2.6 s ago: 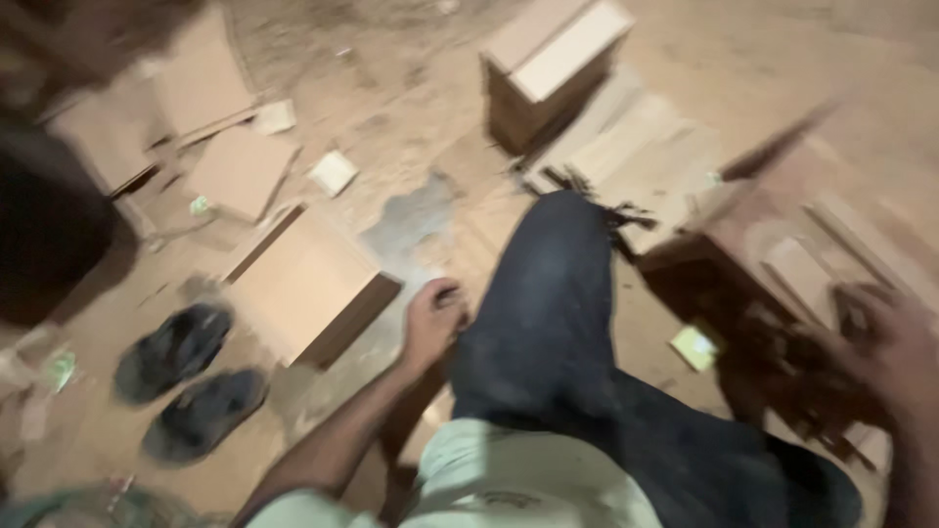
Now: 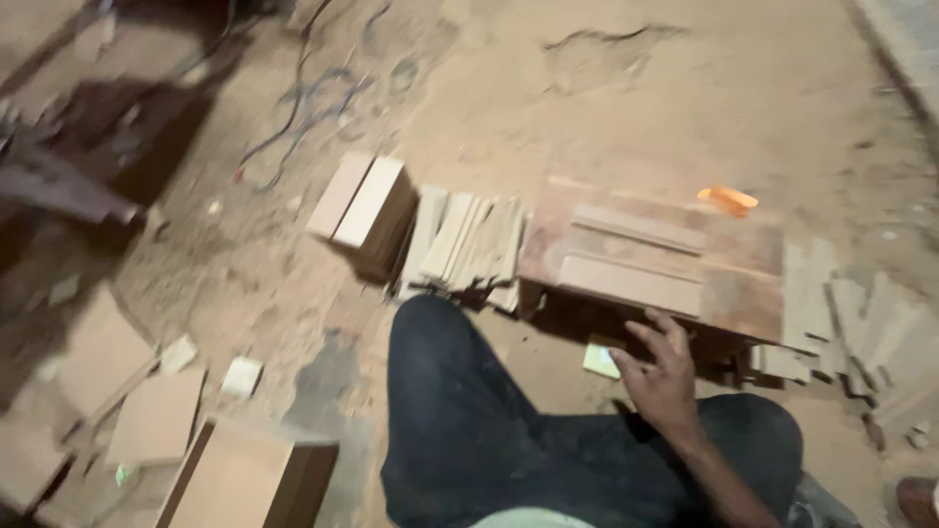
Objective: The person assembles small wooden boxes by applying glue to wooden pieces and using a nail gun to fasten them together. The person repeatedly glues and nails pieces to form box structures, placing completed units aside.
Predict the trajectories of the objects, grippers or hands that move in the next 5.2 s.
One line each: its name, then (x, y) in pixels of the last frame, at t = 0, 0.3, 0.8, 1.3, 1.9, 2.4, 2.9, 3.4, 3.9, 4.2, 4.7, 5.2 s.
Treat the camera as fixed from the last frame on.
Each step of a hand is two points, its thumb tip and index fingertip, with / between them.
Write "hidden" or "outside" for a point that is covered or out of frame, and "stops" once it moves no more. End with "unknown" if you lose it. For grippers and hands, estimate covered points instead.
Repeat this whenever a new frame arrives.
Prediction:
square brown fibreboard panel: (235, 478) (378, 433) (703, 303) (824, 282) (678, 237) (684, 234) (683, 248) (645, 227) (653, 229) (658, 223) (668, 226) (675, 228)
long wooden side slat: hidden hidden hidden hidden hidden hidden hidden (858, 311) (895, 290) (816, 303) (810, 283) (796, 274)
left hand: (170, 488)/(164, 486) (300, 363)/(302, 378) (553, 295)/(563, 292) (623, 381)/(630, 375) (581, 240)/(586, 232) (585, 236)/(590, 227) (593, 236)/(594, 230) (584, 231)/(585, 232) (582, 233)/(582, 236) (584, 228)/(587, 229) stops
right hand: (615, 354)/(629, 327) (546, 407)/(534, 380) (731, 358)/(741, 323) (828, 353)/(836, 341) (719, 249)/(726, 236) (719, 242)/(727, 232) (718, 260)/(721, 254) (820, 330)/(837, 327) (857, 346)/(849, 345) (812, 368)/(822, 352) (722, 316)/(731, 291) (723, 316)/(728, 290)

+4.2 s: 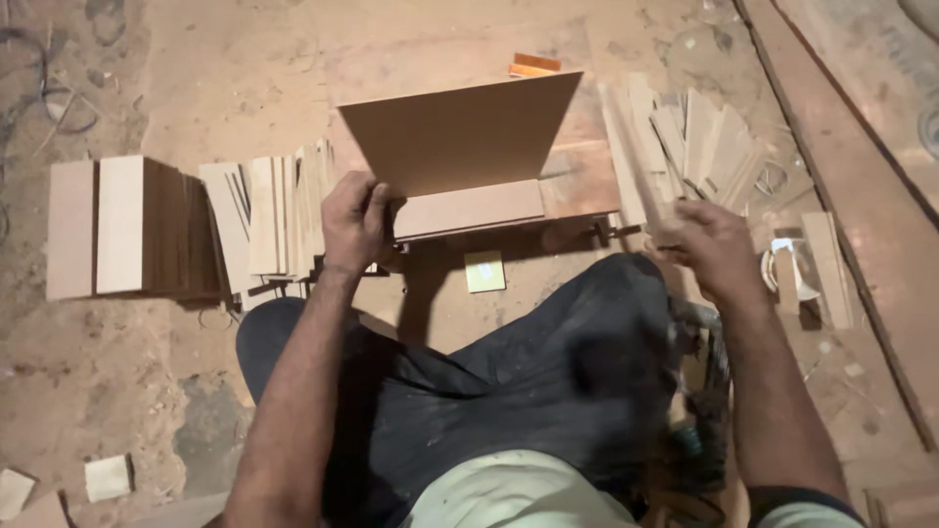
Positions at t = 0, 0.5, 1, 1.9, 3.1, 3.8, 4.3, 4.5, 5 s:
square brown fibreboard panel: (462, 136) (471, 136) (479, 136) (501, 142) (501, 142) (501, 142) (501, 149) (502, 155) (495, 161)
wide grooved wooden end piece: (469, 208) (469, 208) (469, 208) (469, 208) (469, 208) (469, 208) (495, 215) stops
long wooden side slat: (634, 161) (611, 146) (586, 137) (595, 146) (602, 145) (601, 154) (602, 155) (605, 162) (601, 164)
long wooden side slat: hidden hidden hidden (289, 202) (361, 225) (345, 181) (389, 176) (399, 183) (397, 192)
left hand: (384, 181)/(387, 179) (389, 181)/(388, 183) (393, 182)/(393, 179) (300, 171)/(294, 154) (332, 244)/(376, 249) (398, 222)/(373, 170) (412, 230)/(394, 172) (416, 233)/(396, 172) (423, 256)/(391, 177)
right hand: (649, 229)/(653, 206) (560, 210)/(559, 179) (561, 210)/(556, 180) (575, 212)/(574, 185) (598, 162)/(595, 153) (579, 215)/(576, 179) (579, 217)/(573, 181) (577, 219)/(572, 180) (560, 239)/(564, 185)

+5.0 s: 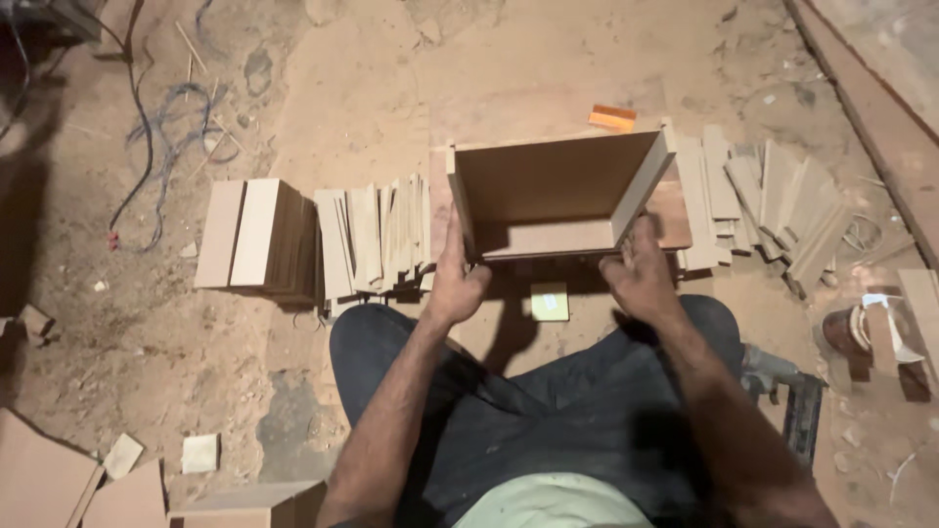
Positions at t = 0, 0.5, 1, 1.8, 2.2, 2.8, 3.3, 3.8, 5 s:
square brown fibreboard panel: (547, 180) (535, 176) (535, 176) (535, 176) (535, 176) (535, 176) (516, 195) (517, 193) (527, 189)
wide grooved wooden end piece: (550, 238) (535, 234) (535, 234) (535, 234) (535, 234) (535, 234) (524, 239) (521, 232) (524, 230)
narrow grooved wooden end piece: hidden hidden hidden hidden hidden (572, 110) (509, 141) (524, 141) (536, 139)
long wooden side slat: (643, 186) (629, 180) (629, 180) (629, 180) (629, 180) (629, 180) (593, 200) (610, 188) (618, 185)
long wooden side slat: (462, 205) (451, 200) (451, 200) (451, 200) (451, 200) (458, 168) (446, 178) (431, 185) (437, 202)
left hand: (479, 268)/(457, 197) (445, 273)/(415, 226) (394, 323)/(407, 329) (387, 318)/(384, 316) (376, 313)/(374, 312) (493, 183)/(448, 109) (473, 171)/(450, 123) (465, 176)/(432, 116) (473, 165)/(449, 122)
right hand: (607, 260)/(612, 211) (660, 232)/(669, 193) (718, 213)/(720, 209) (611, 152)/(603, 141) (605, 140)/(600, 133) (646, 136)/(623, 103) (576, 161)/(546, 138) (610, 155)/(607, 87) (633, 155)/(639, 117)

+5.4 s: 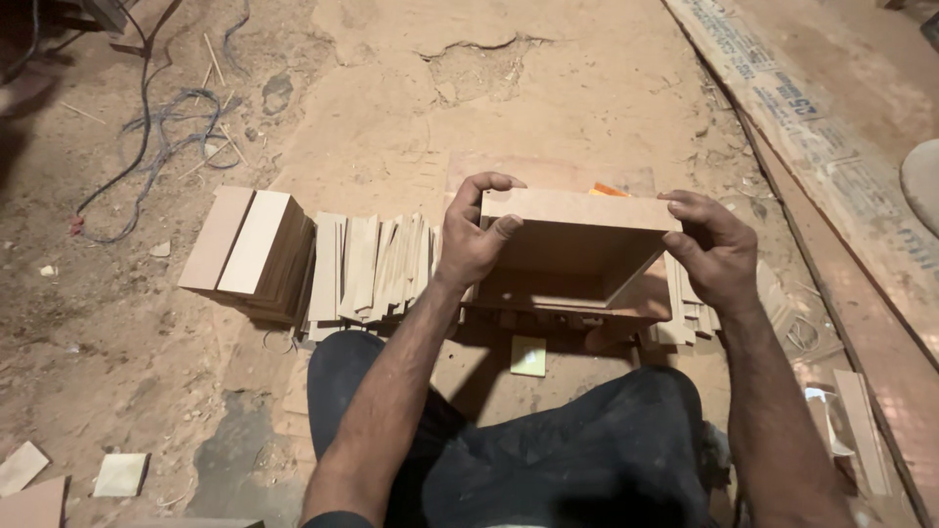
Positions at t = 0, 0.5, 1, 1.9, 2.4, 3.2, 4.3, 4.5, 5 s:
square brown fibreboard panel: (563, 251) (574, 258) (571, 250) (560, 243) (542, 246) (607, 275) (531, 236) stops
narrow grooved wooden end piece: (581, 210) (583, 216) (589, 207) (580, 205) (543, 207) stops
long wooden side slat: (478, 252) (481, 257) (485, 256) (478, 236) (467, 245) (453, 230) (466, 241) stops
grey and red nail gun with coiled hose: (714, 458) (714, 458) (714, 458) (714, 458) (714, 458) (714, 458) (778, 473) (824, 461) (890, 220)
left hand: (517, 219)/(507, 183) (525, 225)/(512, 187) (484, 257)/(483, 231) (533, 302)/(531, 286) (646, 265)/(656, 211) (646, 259)/(653, 218) (655, 258)/(659, 226) stops
right hand: (665, 239)/(672, 212) (668, 247)/(677, 217) (615, 313)/(617, 281) (671, 257)/(666, 210) (638, 268)/(661, 209) (629, 268)/(652, 223) (752, 470)/(779, 462) (810, 467)/(823, 461) outside/(904, 211)

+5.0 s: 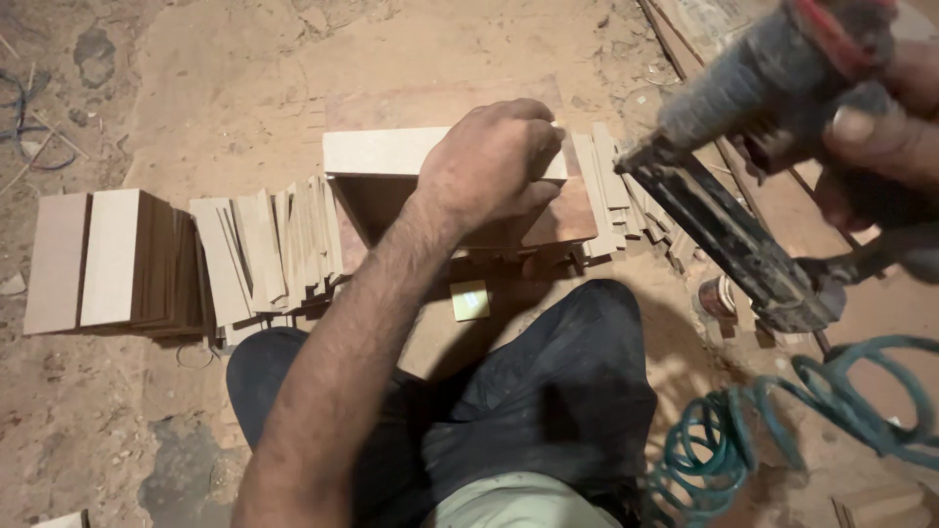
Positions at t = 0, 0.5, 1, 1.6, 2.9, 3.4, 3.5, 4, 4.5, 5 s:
square brown fibreboard panel: (390, 202) (395, 201) (392, 201) (389, 201) (384, 207) (382, 204) (385, 203) (477, 214) (449, 211) (454, 215)
narrow grooved wooden end piece: (411, 153) (407, 154) (411, 154) (406, 154) (409, 156) (405, 155) (408, 154) (459, 145) (448, 142) (451, 148)
long wooden side slat: (349, 210) (349, 211) (349, 212) (346, 213) (347, 217) (345, 216) (347, 215) (329, 213) (357, 177) (363, 185)
grey and red nail gun with coiled hose: (778, 125) (695, 119) (681, 112) (679, 113) (673, 102) (667, 77) (668, 78) (669, 70) (622, 58) (674, 49)
left hand: (549, 192)/(541, 159) (547, 194)/(531, 173) (542, 193)/(540, 161) (542, 189)/(541, 157) (519, 191)/(544, 150) (522, 188)/(543, 125) (523, 187)/(544, 124) (446, 145)/(413, 82) (392, 174)/(373, 122) (396, 171)/(378, 127)
right hand: (829, 133)/(790, 98) (719, 120)/(700, 106) (703, 131)/(685, 108) (706, 132)/(687, 107) (706, 117)/(678, 88) (679, 94)/(658, 73) (681, 97)/(663, 70) (697, 70)/(687, 44) (673, 67)/(661, 49) (729, 64)/(718, 75)

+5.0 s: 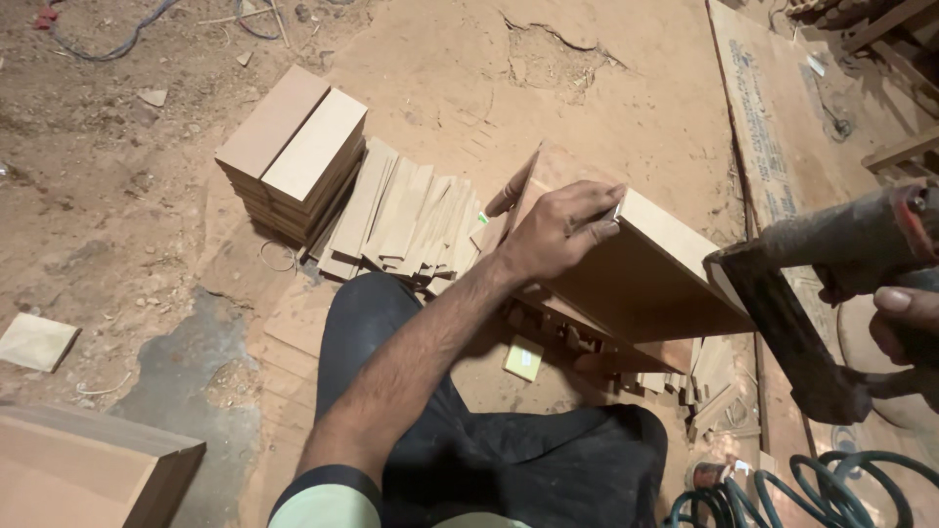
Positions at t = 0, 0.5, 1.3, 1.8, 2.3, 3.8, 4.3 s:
narrow grooved wooden end piece: (675, 239) (668, 237) (657, 222) (658, 235) (667, 229) (669, 229) (652, 220)
long wooden side slat: (599, 223) (594, 213) (583, 230) (579, 236) (588, 213) (604, 216) (603, 212)
grey and red nail gun with coiled hose: (836, 271) (829, 271) (809, 258) (809, 263) (829, 257) (802, 196) (786, 177)
left hand: (616, 227)/(624, 190) (607, 219)/(620, 184) (592, 212)/(603, 184) (600, 220)/(604, 173) (605, 214)/(610, 174) (630, 227)/(635, 187) (627, 220)/(630, 190)
right hand: (870, 306)/(846, 308) (862, 299)/(839, 280) (827, 283)/(815, 260) (825, 295)/(814, 268) (851, 287)/(842, 265) (831, 231)/(824, 208) (818, 210)/(812, 187)

